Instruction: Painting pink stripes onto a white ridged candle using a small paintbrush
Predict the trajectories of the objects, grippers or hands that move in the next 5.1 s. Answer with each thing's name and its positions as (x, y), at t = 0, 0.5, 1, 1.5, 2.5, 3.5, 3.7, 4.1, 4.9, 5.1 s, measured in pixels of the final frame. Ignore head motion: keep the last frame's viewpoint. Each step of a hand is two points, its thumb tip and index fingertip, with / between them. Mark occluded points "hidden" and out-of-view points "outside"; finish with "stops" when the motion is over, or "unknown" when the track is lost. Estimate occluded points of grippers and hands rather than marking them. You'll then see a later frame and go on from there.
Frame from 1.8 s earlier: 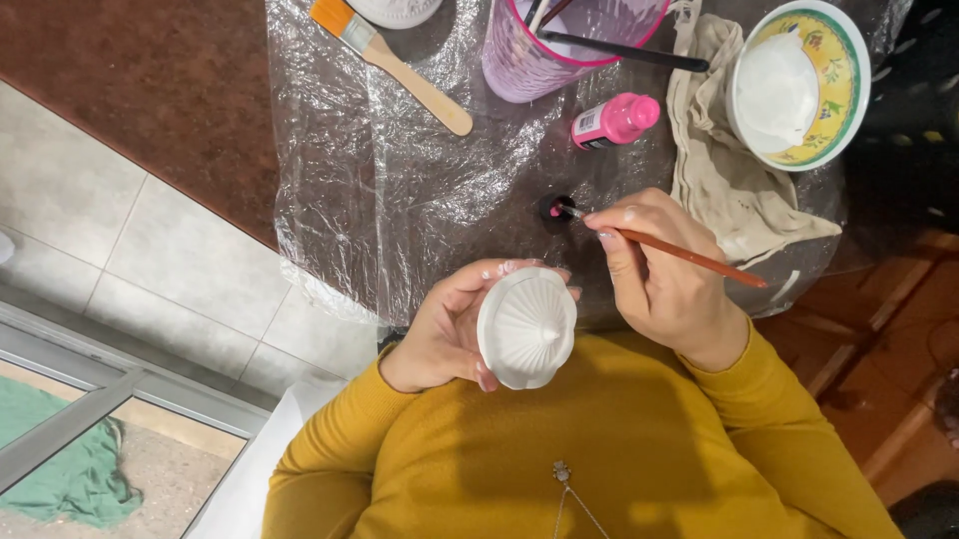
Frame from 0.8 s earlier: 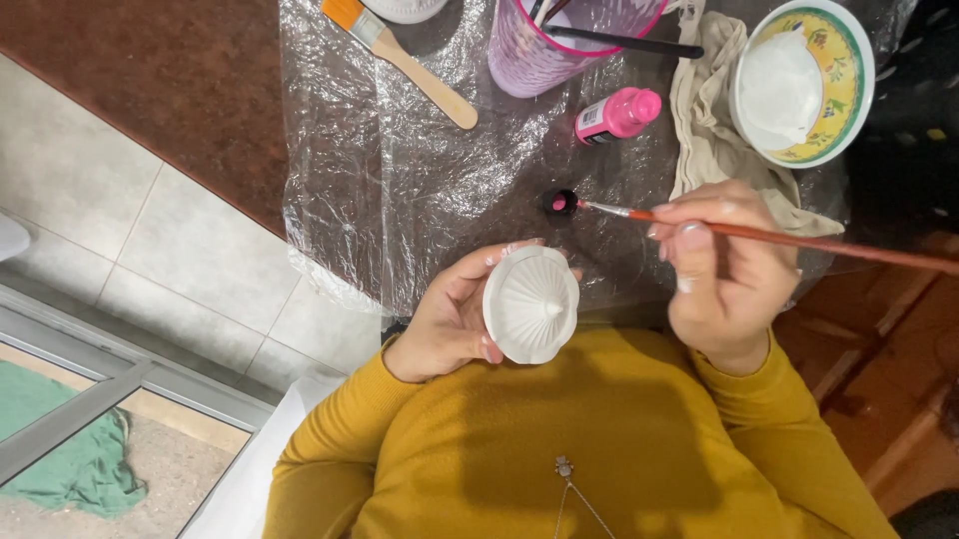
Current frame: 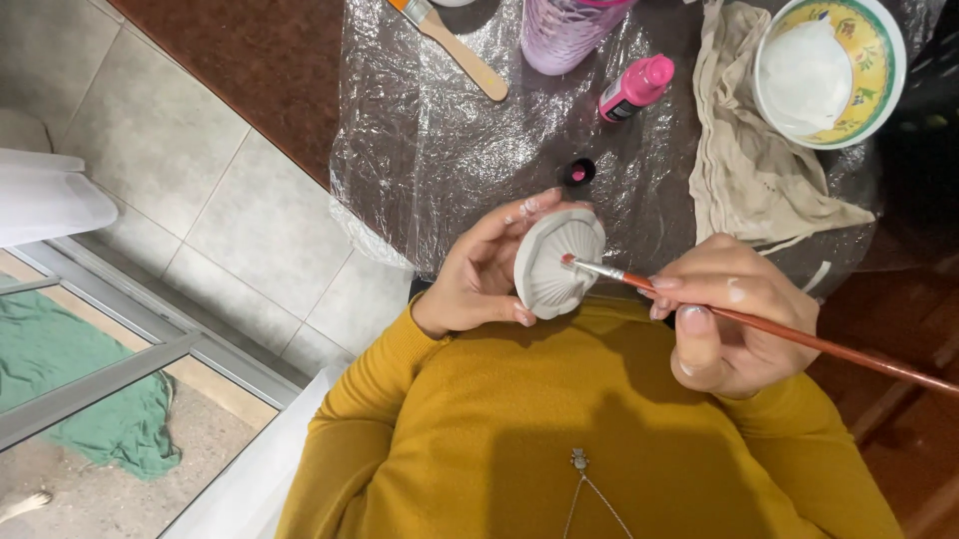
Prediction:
white ridged cone-shaped candle: (559, 264) (552, 281) stops
thin paintbrush with red-brown handle: (757, 322) (712, 375) (702, 364) (701, 365) (730, 393) (747, 382) (743, 376) (735, 375) (700, 375) (707, 369)
left hand: (533, 321)/(551, 196) (511, 326)/(532, 239) (510, 324)/(530, 236) (510, 324)/(530, 238) (520, 331)/(555, 233) (520, 334)/(547, 242) (519, 334)/(546, 242) (519, 333)/(541, 243) (515, 332)/(541, 236) (516, 335)/(538, 232)
right hand: (692, 296)/(665, 287) (656, 338)/(642, 323) (649, 330)/(637, 314) (644, 330)/(635, 314) (665, 353)/(654, 341) (673, 338)/(656, 328) (668, 337)/(651, 323) (672, 338)/(658, 324) (643, 336)/(634, 315) (651, 325)/(640, 308)

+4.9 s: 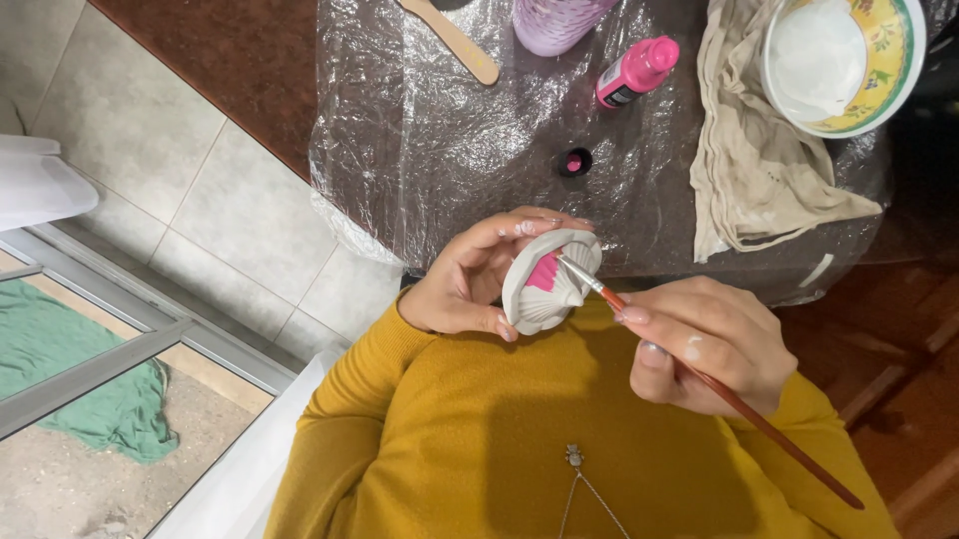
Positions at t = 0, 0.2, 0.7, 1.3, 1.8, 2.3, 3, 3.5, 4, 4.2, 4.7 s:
white ridged cone-shaped candle: (550, 281) (551, 279) (554, 279) (557, 280) (556, 281) (559, 282) (561, 285) (557, 282) (530, 240) (503, 215) (504, 215)
thin paintbrush with red-brown handle: (707, 379) (714, 373) (728, 362) (763, 372) (755, 371) (760, 383) (761, 407) (758, 406) (799, 248) (694, 226) (678, 214)
left hand: (514, 332)/(542, 232) (515, 334)/(539, 227) (521, 332)/(542, 230) (523, 334)/(552, 230) (523, 337)/(551, 233) (524, 337)/(554, 235) (524, 341)/(547, 244) (515, 328)/(537, 239) (470, 257)/(519, 180) (449, 255)/(481, 156) (455, 263)/(484, 162)
right hand: (647, 337)/(639, 315) (656, 326)/(644, 308) (667, 319)/(651, 306) (695, 330)/(672, 321) (680, 332)/(660, 315) (678, 343)/(659, 327) (676, 361)/(655, 345) (689, 369)/(670, 352) (726, 216)/(717, 210) (637, 199)/(629, 192) (621, 190)/(616, 184)

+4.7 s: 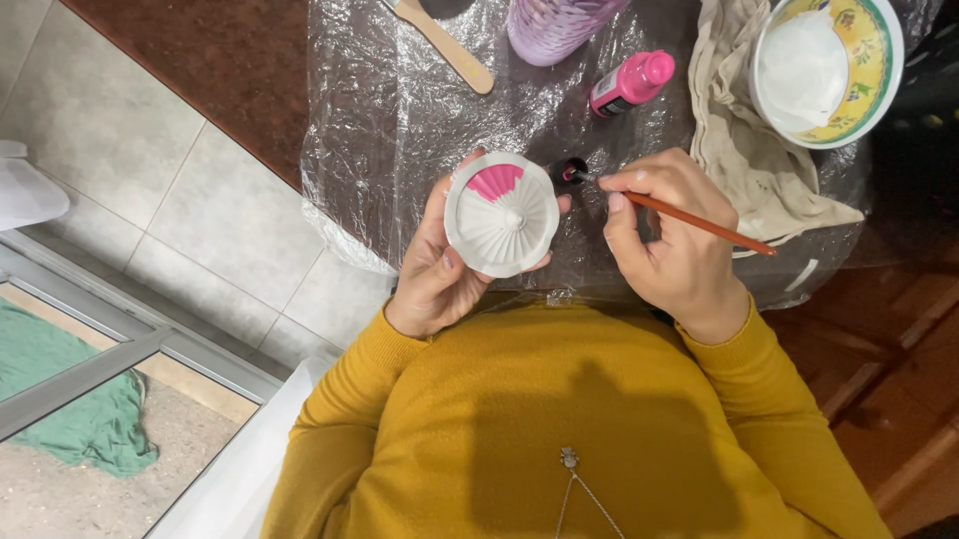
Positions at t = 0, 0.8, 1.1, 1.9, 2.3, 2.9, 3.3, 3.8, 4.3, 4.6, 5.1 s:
white ridged cone-shaped candle: (502, 214) (520, 237) (523, 238) (529, 238) (734, 299) (687, 237) (522, 195) (489, 193) (499, 201) (517, 223) (522, 226)
thin paintbrush with red-brown handle: (674, 213) (675, 321) (654, 316) (664, 331) (716, 290) (777, 241) (824, 203) (676, 193) (721, 205) (733, 285) (658, 287)
left hand: (454, 262)/(480, 160) (478, 277)/(508, 182) (482, 275)/(507, 187) (488, 275)/(531, 181) (670, 300)/(749, 241) (604, 247)/(680, 157) (479, 238)/(487, 150) (450, 235)/(468, 139) (461, 240)/(483, 147) (476, 259)/(505, 176) (480, 264)/(504, 182)
right hand: (618, 189)/(613, 183) (614, 287)/(610, 267) (598, 278)/(590, 261) (617, 298)/(608, 277) unknown

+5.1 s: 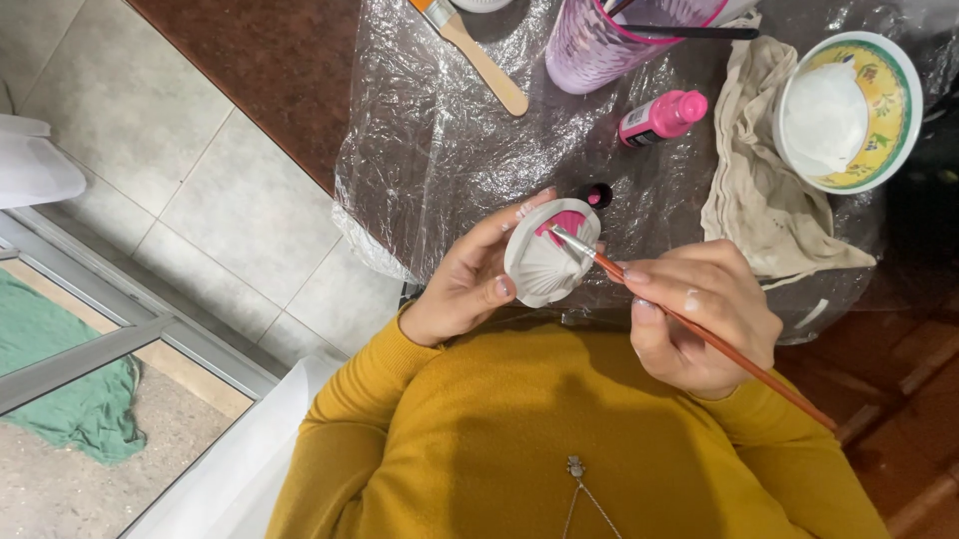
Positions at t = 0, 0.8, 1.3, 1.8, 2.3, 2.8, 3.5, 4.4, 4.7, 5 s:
thin paintbrush with red-brown handle: (689, 325) (676, 331) (677, 331) (675, 332) (683, 326) (720, 340) (712, 338) (666, 366) (670, 359) (662, 380)
left hand: (509, 287)/(535, 207) (506, 286)/(539, 203) (498, 273)/(537, 201) (500, 274)/(536, 205) (501, 272)/(538, 204) (510, 277)/(546, 199) (516, 280)/(547, 204) (514, 279)/(541, 204) (513, 278)/(555, 194) (511, 277)/(538, 204)
right hand: (647, 296)/(635, 282) (634, 303)/(624, 287) (636, 306)/(628, 286) (634, 302)/(627, 283) (643, 294)/(638, 280) (663, 304)/(650, 290) (656, 302)/(641, 296) (612, 329)/(603, 309) (617, 325)/(607, 305) (610, 336)/(593, 319)

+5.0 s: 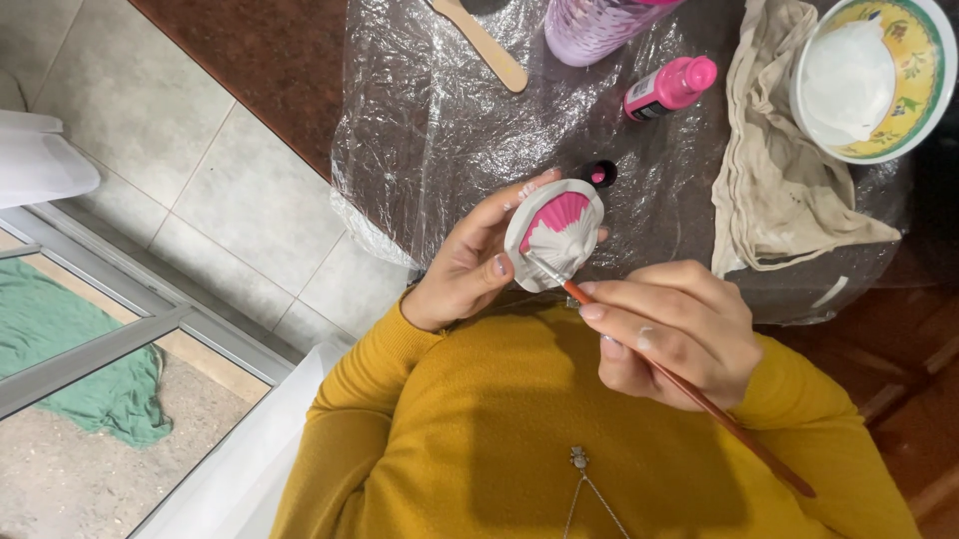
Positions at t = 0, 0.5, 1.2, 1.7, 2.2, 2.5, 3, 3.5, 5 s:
white ridged cone-shaped candle: (554, 235) (531, 228) (545, 233) stops
thin paintbrush with red-brown handle: (665, 371) (758, 304) (654, 322) (658, 331) (649, 341) (637, 340) (633, 353) (668, 338) (704, 375)
left hand: (508, 265)/(537, 187) (453, 203)/(561, 195) (479, 224)/(547, 185) (479, 226)/(552, 188) (478, 227)/(550, 188) (480, 225)/(558, 187) (480, 227)/(558, 191) (476, 220)/(547, 191) (480, 225)/(560, 179)
right hand: (610, 325)/(593, 308) (714, 277)/(705, 258) (600, 283)/(592, 260) (605, 291)/(593, 270) (594, 304)/(582, 276) (586, 305)/(571, 280) (579, 315)/(563, 296) (609, 309)/(609, 295) (642, 343)/(636, 332)

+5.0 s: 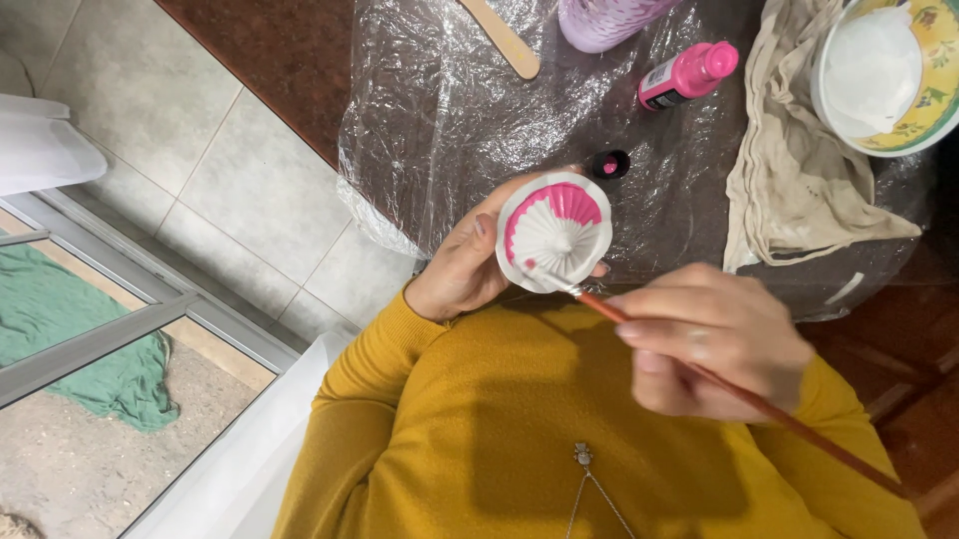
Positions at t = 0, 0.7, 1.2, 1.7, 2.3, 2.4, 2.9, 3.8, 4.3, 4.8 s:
white ridged cone-shaped candle: (553, 232) (504, 202) (506, 207) (535, 263) (543, 266) stops
thin paintbrush with red-brown handle: (715, 379) (728, 210) (738, 210) (753, 333) (743, 359) (751, 365) (752, 374) (714, 399) (748, 394) (752, 364)
left hand: (485, 220)/(568, 173) (392, 229)/(485, 147) (486, 272)/(488, 153) (483, 283)/(556, 201) (498, 288)/(568, 209) (498, 287)/(569, 208) (496, 288)/(576, 208) (498, 284)/(580, 217) (501, 284)/(572, 219) (503, 290)/(570, 215)
right hand: (650, 344)/(645, 333) (670, 186)/(661, 187) (685, 186)/(674, 187) (699, 308)/(684, 301) (662, 320)/(645, 311) (667, 326)/(650, 316) (664, 338)/(654, 320) (647, 363)/(644, 346) (660, 350)/(653, 333) (672, 328)/(656, 315)

